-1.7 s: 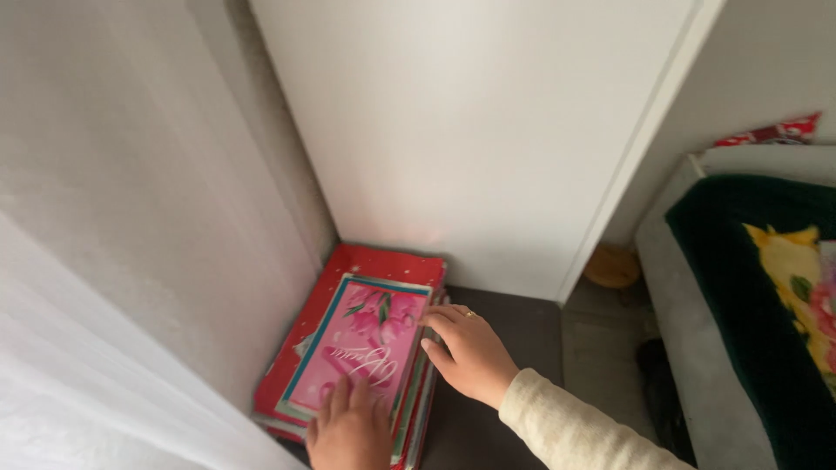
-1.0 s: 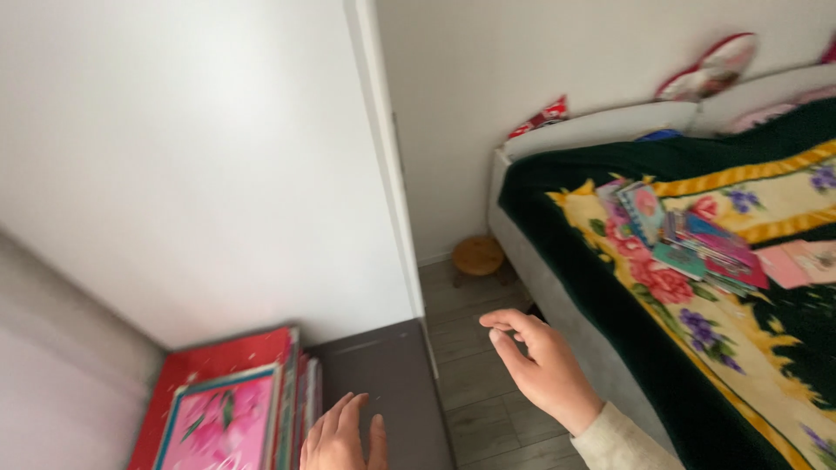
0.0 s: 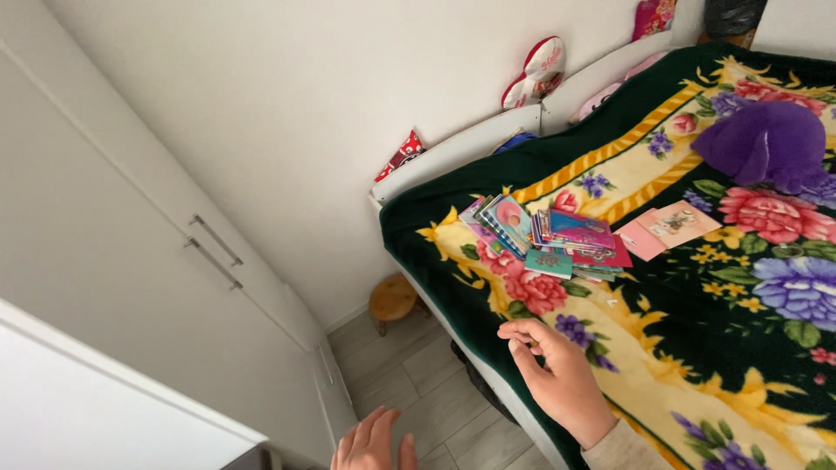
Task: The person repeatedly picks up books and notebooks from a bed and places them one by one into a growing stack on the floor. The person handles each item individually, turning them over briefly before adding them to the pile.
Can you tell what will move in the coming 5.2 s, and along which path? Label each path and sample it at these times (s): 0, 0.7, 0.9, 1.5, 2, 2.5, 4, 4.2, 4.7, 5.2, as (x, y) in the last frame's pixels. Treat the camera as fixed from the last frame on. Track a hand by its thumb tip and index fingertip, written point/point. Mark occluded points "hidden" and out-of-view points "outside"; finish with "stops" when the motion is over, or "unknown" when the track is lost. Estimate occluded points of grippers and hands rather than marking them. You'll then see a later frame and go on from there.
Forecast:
teal notebook with pink coffee cup: (511, 221) (511, 221) (511, 221) (511, 221) (511, 221) (520, 224) (528, 214) (538, 190) (558, 221) (571, 228)
left hand: (411, 436)/(399, 409) (509, 331)/(501, 310) (525, 301)/(516, 285) (504, 258)/(499, 256) (510, 240)/(511, 240) (515, 236)/(508, 236) (527, 214)/(529, 218) (538, 197)/(555, 184) (561, 229)/(565, 218) (514, 249)/(500, 238)
right hand: (512, 343)/(498, 332) (626, 288)/(612, 283) (640, 270)/(626, 264) (566, 250)/(559, 249) (552, 239)/(547, 242) (564, 248)/(560, 248) (568, 251)/(563, 255) (587, 234)/(576, 244) (599, 223)/(585, 229) (601, 227)/(598, 223)

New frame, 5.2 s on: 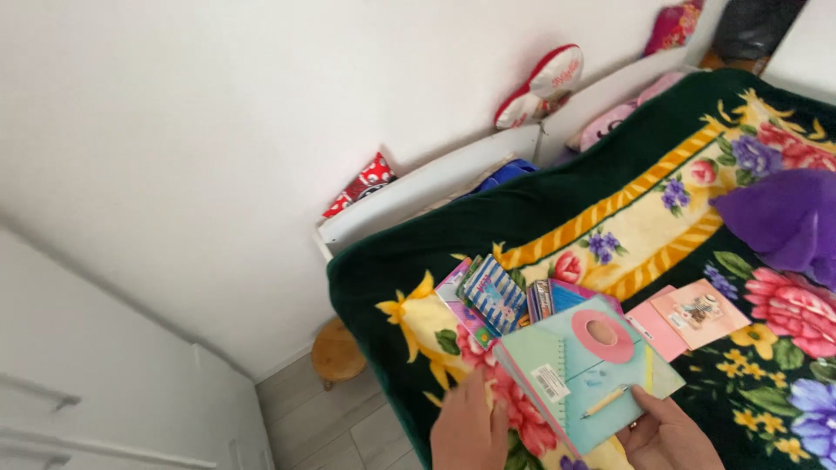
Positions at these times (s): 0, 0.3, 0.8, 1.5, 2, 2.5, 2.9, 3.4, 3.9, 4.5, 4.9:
teal notebook with pink coffee cup: (588, 371) (556, 394) outside outside outside outside hidden hidden hidden hidden hidden
left hand: (504, 400)/(484, 366) (506, 419)/(503, 413) outside outside outside unknown
right hand: (634, 384)/(626, 364) (601, 402)/(600, 381) outside/(599, 444) outside outside outside unknown

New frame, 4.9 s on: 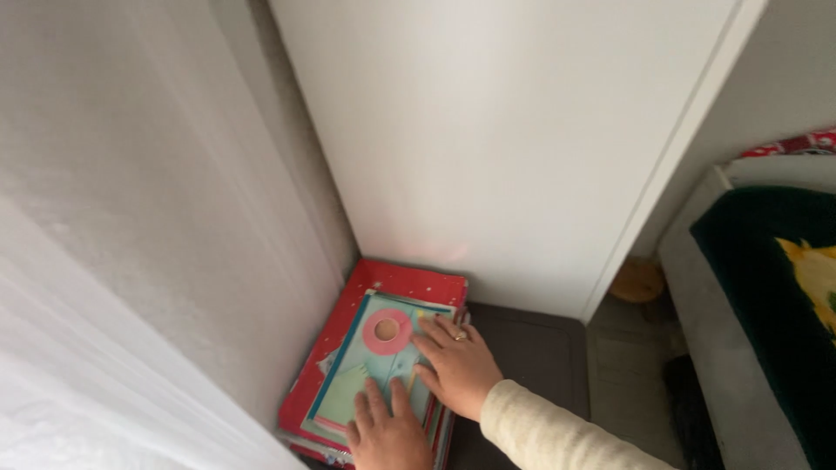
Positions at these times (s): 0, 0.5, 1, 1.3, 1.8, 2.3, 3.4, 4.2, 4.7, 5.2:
teal notebook with pink coffee cup: (379, 363) (404, 346) (404, 346) (404, 346) hidden hidden hidden hidden hidden hidden
left hand: (400, 400)/(395, 381) (403, 406)/(392, 381) (493, 427)/(481, 395) (558, 428)/(552, 392) (693, 431)/(670, 401) (754, 439)/(732, 408) outside outside outside outside
right hand: (416, 368)/(411, 337) (449, 360)/(441, 351) (655, 377)/(633, 372) (795, 404)/(761, 395) outside outside outside outside outside outside

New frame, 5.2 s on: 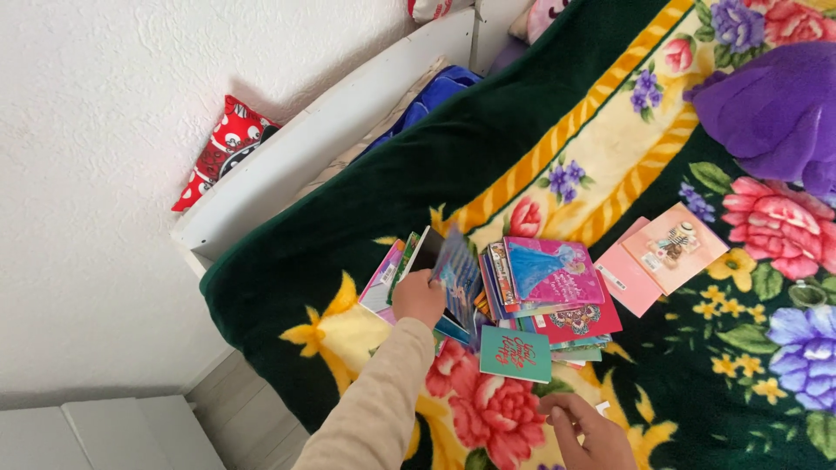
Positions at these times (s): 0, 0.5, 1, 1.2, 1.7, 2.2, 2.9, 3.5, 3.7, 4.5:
blue-and-white striped Elsa notebook: (457, 278) (482, 282) (515, 389) (520, 434) outside outside outside hidden hidden hidden
left hand: (433, 280)/(438, 296) (428, 307)/(437, 309) (433, 442)/(446, 424) outside/(437, 458) outside outside unknown
right hand: (555, 407)/(541, 406) (591, 371)/(568, 382) (593, 420)/(588, 413) (605, 455)/(605, 441) outside outside outside unknown

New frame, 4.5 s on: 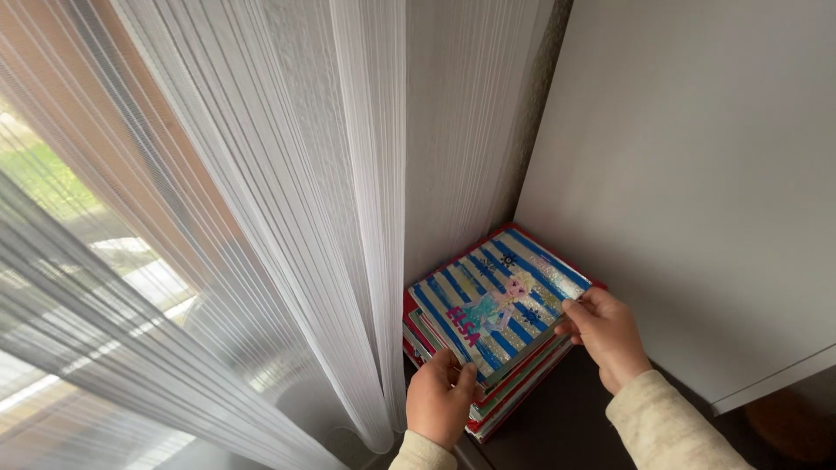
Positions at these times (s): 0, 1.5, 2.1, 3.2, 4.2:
blue-and-white striped Elsa notebook: (496, 303) (502, 306) (515, 317) hidden hidden
left hand: (472, 364)/(469, 376) (509, 370)/(508, 346) (569, 391)/(559, 354) outside outside
right hand: (564, 303)/(565, 311) (523, 334)/(530, 305) (659, 388)/(662, 368) outside outside

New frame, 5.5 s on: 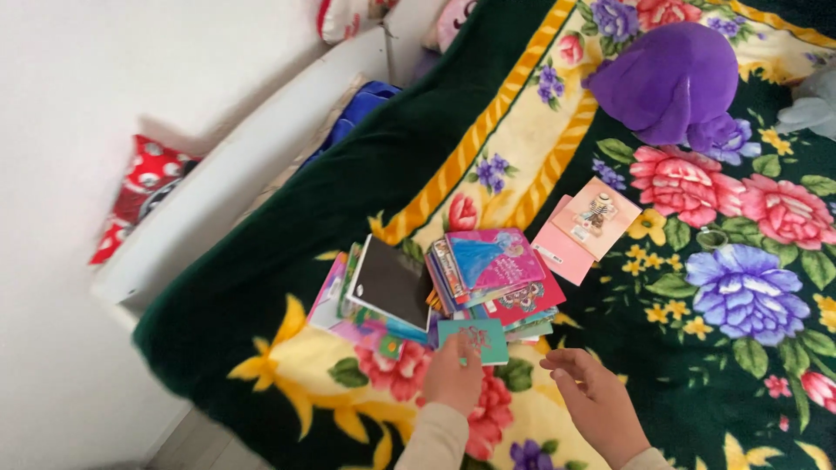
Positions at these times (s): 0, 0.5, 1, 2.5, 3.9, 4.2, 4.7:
pink Frozen notebook with blue dress: (495, 260) (495, 260) (509, 256) (527, 332) outside outside outside
left hand: (470, 348)/(470, 342) (483, 293)/(473, 286) (481, 285)/(478, 286) (504, 357)/(494, 348) outside outside unknown
right hand: (560, 369)/(547, 362) (567, 330)/(555, 326) (565, 319)/(553, 318) (533, 359)/(537, 350) (648, 467)/(641, 457) outside outside

